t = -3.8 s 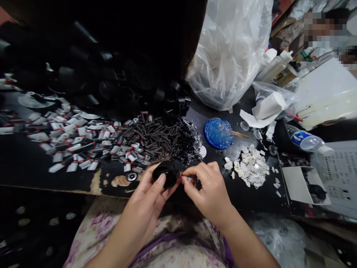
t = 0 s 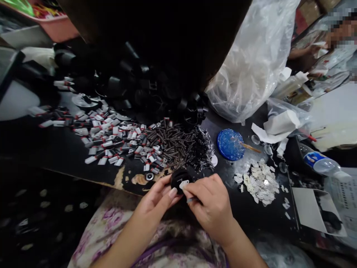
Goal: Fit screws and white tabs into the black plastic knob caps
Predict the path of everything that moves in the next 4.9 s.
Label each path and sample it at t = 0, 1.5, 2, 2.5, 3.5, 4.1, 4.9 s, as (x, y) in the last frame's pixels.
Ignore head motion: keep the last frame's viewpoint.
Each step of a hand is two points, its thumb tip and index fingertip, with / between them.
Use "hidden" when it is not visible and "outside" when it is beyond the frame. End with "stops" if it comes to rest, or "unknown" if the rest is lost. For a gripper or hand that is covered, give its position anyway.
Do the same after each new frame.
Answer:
black plastic knob cap: hidden hidden (90, 72) (174, 184) (137, 166) (143, 155) (156, 159)
small metal screwdriver: (192, 199) hidden hidden hidden (167, 166) (180, 149) (197, 161)
white tab with red tip: hidden hidden hidden hidden (159, 160) (155, 147) (173, 159)
left hand: (176, 186)/(177, 176) (87, 40)/(80, 27) (102, 69)/(95, 57) (169, 201)/(171, 165) (134, 164)/(137, 155) (143, 151)/(145, 145) (156, 155)/(157, 150)

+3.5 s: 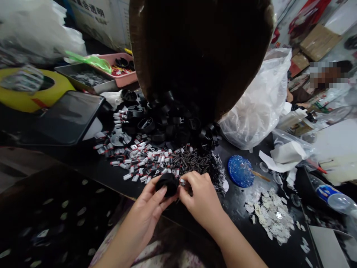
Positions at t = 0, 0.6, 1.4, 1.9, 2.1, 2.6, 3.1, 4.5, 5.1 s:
black plastic knob cap: (167, 185) (172, 177) (183, 181) (188, 186) (190, 190) (192, 190) (194, 190) (210, 214) (189, 208)
small metal screwdriver: (187, 188) (198, 172) (216, 185) (217, 194) (217, 199) (259, 184) (259, 182) (239, 224) (215, 205)
white tab with red tip: (182, 182) (181, 170) (196, 181) (201, 185) (202, 188) hidden hidden hidden hidden
left hand: (167, 184)/(167, 176) (174, 173)/(173, 168) (183, 178)/(183, 173) (189, 184)/(188, 176) (193, 186)/(190, 178) (193, 189)/(191, 183) (193, 186)/(193, 184) (210, 207)/(211, 203) (190, 203)/(191, 199)
right hand: (180, 188)/(180, 187) (195, 169)/(193, 169) (203, 181)/(202, 180) (206, 188)/(203, 188) (204, 193)/(205, 191) (254, 179)/(255, 181) (253, 178)/(253, 180) (222, 217)/(223, 214) (205, 203)/(203, 204)

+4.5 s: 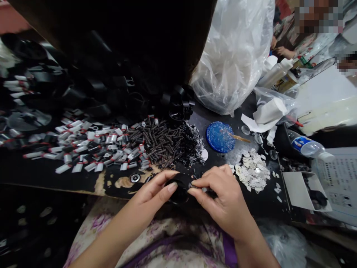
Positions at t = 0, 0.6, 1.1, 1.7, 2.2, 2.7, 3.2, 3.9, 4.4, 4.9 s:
black plastic knob cap: (180, 188) (154, 187) (157, 178) (161, 179) (160, 178) (162, 185) (165, 192) (154, 183) (159, 189) (165, 184)
small metal screwdriver: (210, 193) (189, 176) (183, 182) (191, 184) (192, 187) (188, 187) (193, 193) (180, 187) (185, 193) (203, 182)
left hand: (177, 182)/(182, 177) (153, 182)/(159, 177) (155, 175)/(159, 167) (159, 175)/(164, 169) (159, 174)/(162, 171) (159, 179)/(162, 172) (164, 184)/(168, 177) (153, 177)/(157, 172) (159, 182)/(164, 177) unknown
right hand: (191, 190)/(192, 186) (177, 177)/(175, 179) (173, 179)/(175, 179) (180, 177)/(179, 176) (179, 179)/(178, 178) (174, 182)/(173, 182) (173, 190)/(174, 189) (181, 195)/(171, 184) (179, 195)/(176, 195) (196, 184)/(192, 184)

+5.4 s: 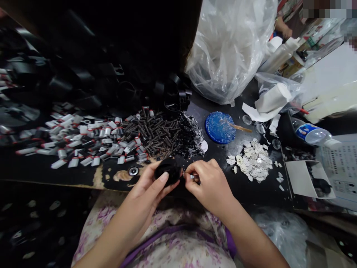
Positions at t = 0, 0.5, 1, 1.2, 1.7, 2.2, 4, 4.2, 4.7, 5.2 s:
black plastic knob cap: (168, 171) (177, 169) (180, 170) (181, 176) (183, 173) (177, 167) hidden hidden hidden hidden
black plastic knob cap: hidden hidden hidden hidden hidden hidden hidden hidden (120, 161) (85, 146)
small metal screwdriver: (195, 178) (196, 181) (193, 184) (193, 184) (242, 174) (200, 184) (162, 207) (180, 188) (146, 156) (178, 90)
small flat white piece: hidden hidden hidden hidden (234, 169) (185, 178) hidden hidden hidden hidden
left hand: (168, 170)/(169, 164) (174, 174)/(173, 164) (182, 181)/(179, 171) (182, 185)/(179, 175) (180, 174)/(184, 167) (175, 170)/(178, 166) (106, 126)/(104, 108) (132, 103)/(132, 83) (112, 159)/(124, 148) (95, 152)/(98, 139)
right hand: (188, 174)/(188, 175) (185, 173)/(185, 178) (188, 174)/(187, 182) (185, 176)/(186, 183) (234, 168)/(234, 172) (188, 179)/(188, 178) (150, 244)/(115, 220) (173, 196)/(154, 181) (132, 158)/(128, 151) (170, 96)/(169, 84)

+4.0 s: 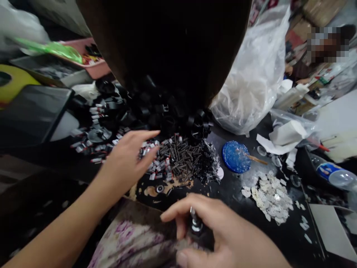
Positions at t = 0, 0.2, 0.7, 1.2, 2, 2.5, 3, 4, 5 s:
black plastic knob cap: hidden hidden (164, 178) (139, 163) (141, 171) (143, 184) (166, 160) (198, 150) (198, 150)
small metal screwdriver: (196, 225) (203, 211) (181, 177) (203, 122) (180, 184) (179, 179) (188, 174) (210, 208) (208, 213)
left hand: (155, 149)/(156, 136) (172, 132)/(176, 119) (153, 175)/(159, 166) (142, 167)/(144, 156) (144, 173)/(147, 164) (144, 181)/(147, 174) (167, 160)/(170, 151) (187, 200)/(187, 197) (188, 196)/(189, 200)
right hand: (186, 257)/(167, 227) (196, 219)/(182, 200) (171, 177)/(168, 171) (197, 126)/(196, 116) (178, 186)/(174, 182) (176, 178)/(174, 176) (183, 174)/(180, 170) (194, 204)/(193, 200) (195, 209)/(190, 207)

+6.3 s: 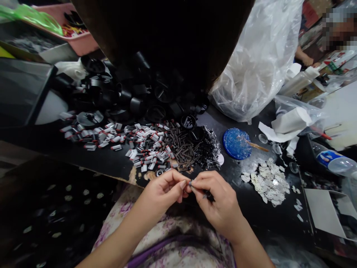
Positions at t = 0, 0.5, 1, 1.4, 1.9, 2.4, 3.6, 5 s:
white tab with red tip: (190, 183) (191, 184) (193, 183) (193, 183) (194, 185) (194, 185) (196, 185) (199, 187)
left hand: (193, 181)/(189, 187) (192, 181)/(190, 188) (192, 182)/(191, 186) (191, 183)/(193, 187) (189, 183)/(192, 188) (186, 186)/(192, 186) (193, 184)/(194, 181) (196, 183)/(191, 193)
right hand: (197, 189)/(191, 190) (198, 189)/(194, 189) (198, 190)/(194, 188) (198, 190)/(195, 188) (198, 191)/(196, 189) (198, 191)/(197, 189) (200, 190)/(198, 189) (202, 192)/(202, 192)

